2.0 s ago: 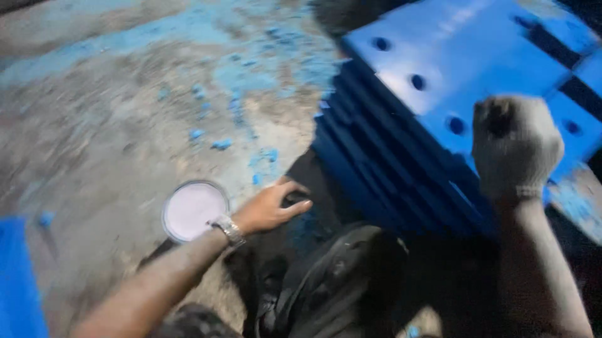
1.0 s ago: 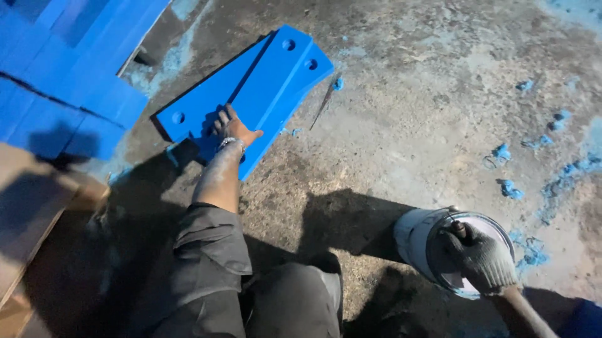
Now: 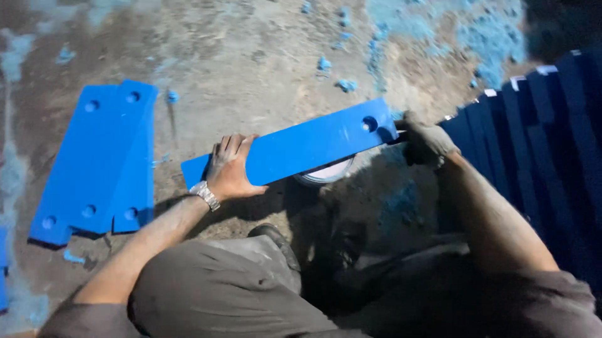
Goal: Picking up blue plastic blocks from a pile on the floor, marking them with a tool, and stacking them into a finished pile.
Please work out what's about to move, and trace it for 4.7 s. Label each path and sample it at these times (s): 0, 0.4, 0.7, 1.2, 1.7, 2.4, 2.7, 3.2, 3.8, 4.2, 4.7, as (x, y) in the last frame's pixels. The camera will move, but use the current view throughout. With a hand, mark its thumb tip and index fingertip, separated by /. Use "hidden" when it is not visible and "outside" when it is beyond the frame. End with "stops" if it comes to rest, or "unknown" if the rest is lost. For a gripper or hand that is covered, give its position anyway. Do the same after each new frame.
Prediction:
blue plastic block with two holes: (290, 148) (316, 146) (315, 150) (316, 150) (318, 148) (321, 145) (323, 147) (321, 152) (320, 151) (329, 151) (333, 150)
small dark hand tool with metal tip: (400, 125) (416, 133) (419, 133) (418, 133) (419, 132) (424, 125) (426, 122) (416, 124) (431, 119) (440, 115) (453, 110)
left hand: (264, 186)/(256, 135) (322, 154)/(316, 130) (392, 135)/(385, 124) (383, 113)/(384, 107) (400, 133)/(399, 132) (399, 157)/(405, 129) (377, 159)/(382, 105) (379, 144)/(376, 113) (374, 134)/(380, 110) (396, 166)/(384, 113) (393, 179)/(395, 131)
right hand: (409, 111)/(394, 125) (400, 142)/(403, 161) (402, 142)/(405, 162) (405, 139)/(402, 160) (404, 133)/(400, 161) (425, 113)/(417, 131) (429, 126)/(418, 115) (434, 127)/(431, 121) (423, 148)/(428, 145) (422, 138)/(428, 134) (457, 114)/(457, 119)

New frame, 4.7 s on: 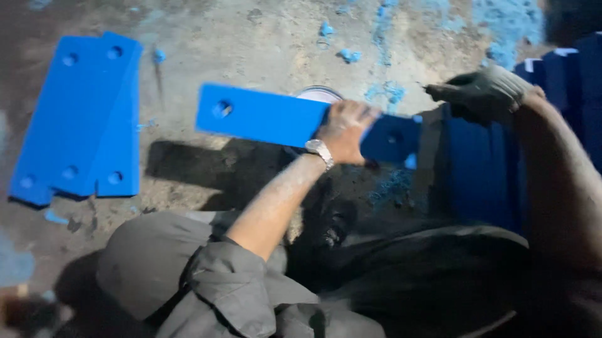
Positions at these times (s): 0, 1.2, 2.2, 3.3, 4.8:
blue plastic block with two holes: (309, 124) (312, 132) (313, 132) (442, 123) outside
small dark hand tool with metal tip: (438, 90) (405, 112) (415, 122) (506, 182) outside
left hand: (369, 159)/(376, 108) (363, 148)/(355, 85) (361, 151)/(360, 91) (389, 163)/(389, 86) outside
right hand: (441, 94)/(442, 101) (417, 112)/(423, 111) (409, 115)/(422, 123) (489, 199)/(496, 180) outside

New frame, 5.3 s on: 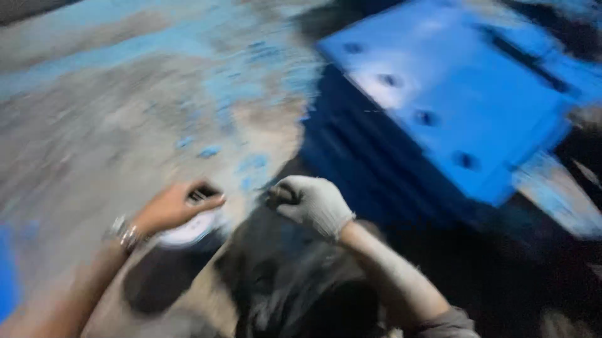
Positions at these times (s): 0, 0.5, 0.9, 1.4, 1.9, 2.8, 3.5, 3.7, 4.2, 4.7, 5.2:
blue plastic block with two holes: (6, 276) (6, 276) (14, 297) hidden hidden (205, 219) (225, 200) (227, 200) (142, 201) (385, 145) (481, 121)
small dark hand tool with metal tip: (279, 193) (172, 196) (175, 202) (172, 216) (208, 200) (267, 172) (278, 167) (282, 169) (284, 174) (592, 238) (571, 222)
left hand: (226, 200)/(217, 195) (58, 299)/(35, 302) outside unknown
right hand: (280, 207)/(281, 187) (180, 210)/(176, 208) (173, 214)/(178, 207) (167, 225)/(177, 219) (179, 209)/(184, 202) (251, 178)/(263, 180) (262, 171)/(269, 174) (267, 181)/(271, 182) (265, 173)/(263, 185) (556, 236)/(544, 231) (540, 219)/(576, 213)

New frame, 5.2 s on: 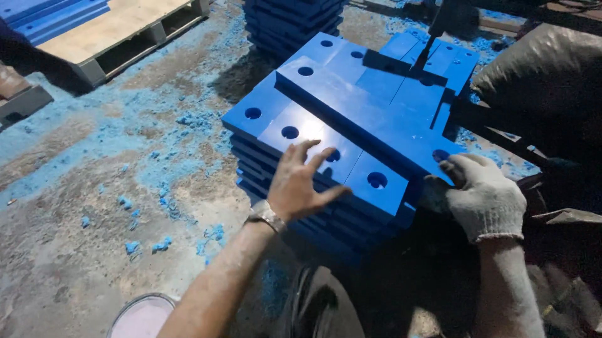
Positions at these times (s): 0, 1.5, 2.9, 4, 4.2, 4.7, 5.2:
blue plastic block with two holes: (369, 113) (366, 62) hidden hidden hidden hidden (386, 66)
blue plastic block with two holes: hidden hidden outside outside (163, 332) (177, 322) (154, 296)
small dark hand tool with metal tip: (449, 169) (428, 85) (130, 337) (247, 232) (254, 224) (283, 221) (339, 216)
left hand: (346, 189)/(332, 149) (340, 205)/(343, 158) outside outside outside outside outside
right hand: (428, 177)/(449, 160) (417, 90)/(444, 92) outside/(141, 334) (228, 238)/(240, 246) (238, 227)/(244, 237) (255, 242)/(257, 236) (322, 237)/(325, 237)

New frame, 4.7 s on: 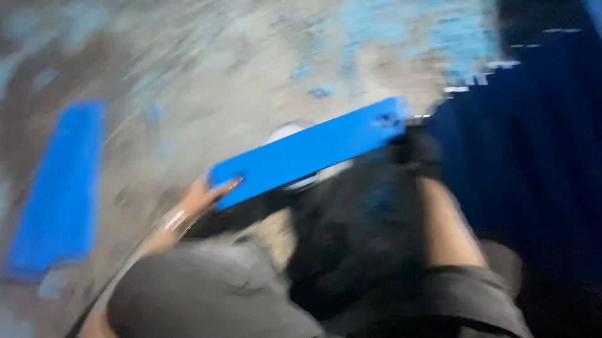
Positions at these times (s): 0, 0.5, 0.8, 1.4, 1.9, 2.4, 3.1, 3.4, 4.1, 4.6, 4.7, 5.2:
blue plastic block with two holes: (309, 152) (357, 121) outside outside outside outside hidden hidden hidden hidden hidden hidden
blue plastic block with two holes: (52, 188) (52, 188) (52, 188) (52, 188) (52, 188) (52, 188) (52, 188) (52, 188) (52, 188) (52, 188) (52, 188) (61, 212)
blue plastic block with two holes: (83, 202) (83, 202) (83, 202) (83, 202) (83, 202) (83, 202) (83, 202) (83, 202) (73, 183) (142, 184) (158, 187) (170, 189)
small dark hand tool with metal tip: (490, 156) outside outside outside outside outside (294, 138) (276, 128) (297, 130) (280, 133) (279, 133) (273, 137)
left hand: (232, 185)/(217, 177) (230, 80)/(227, 81) (532, 5)/outside outside outside outside (221, 187)/(210, 176) (126, 208)/(103, 208) (99, 231)/(68, 234) (179, 236)/(156, 238) (194, 240)/(172, 238) (142, 176)/(116, 165)
right hand: (394, 145)/(397, 142) outside/(594, 222) outside outside outside outside (294, 153)/(304, 144) (274, 144)/(279, 140) (294, 142)/(296, 139) (274, 145)/(281, 142) (274, 146)/(281, 143) (267, 150)/(275, 146)

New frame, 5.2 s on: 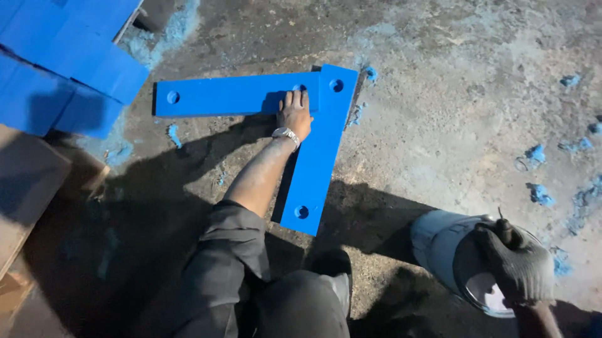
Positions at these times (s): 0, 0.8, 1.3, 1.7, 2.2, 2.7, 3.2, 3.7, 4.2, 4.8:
blue plastic block with two holes: (237, 95) outside hidden hidden hidden hidden hidden outside hidden outside
small dark hand tool with metal tip: (504, 229) (460, 218) outside outside outside outside outside outside outside outside
left hand: (314, 118)/(306, 92) (426, 243)/(430, 219) (466, 207)/(485, 145) outside outside outside outside (480, 171)/(447, 175) (512, 310)/(572, 273) (512, 311)/(598, 299)
right hand: (484, 234)/(490, 234) (440, 222)/(442, 231) outside outside outside outside outside outside outside outside

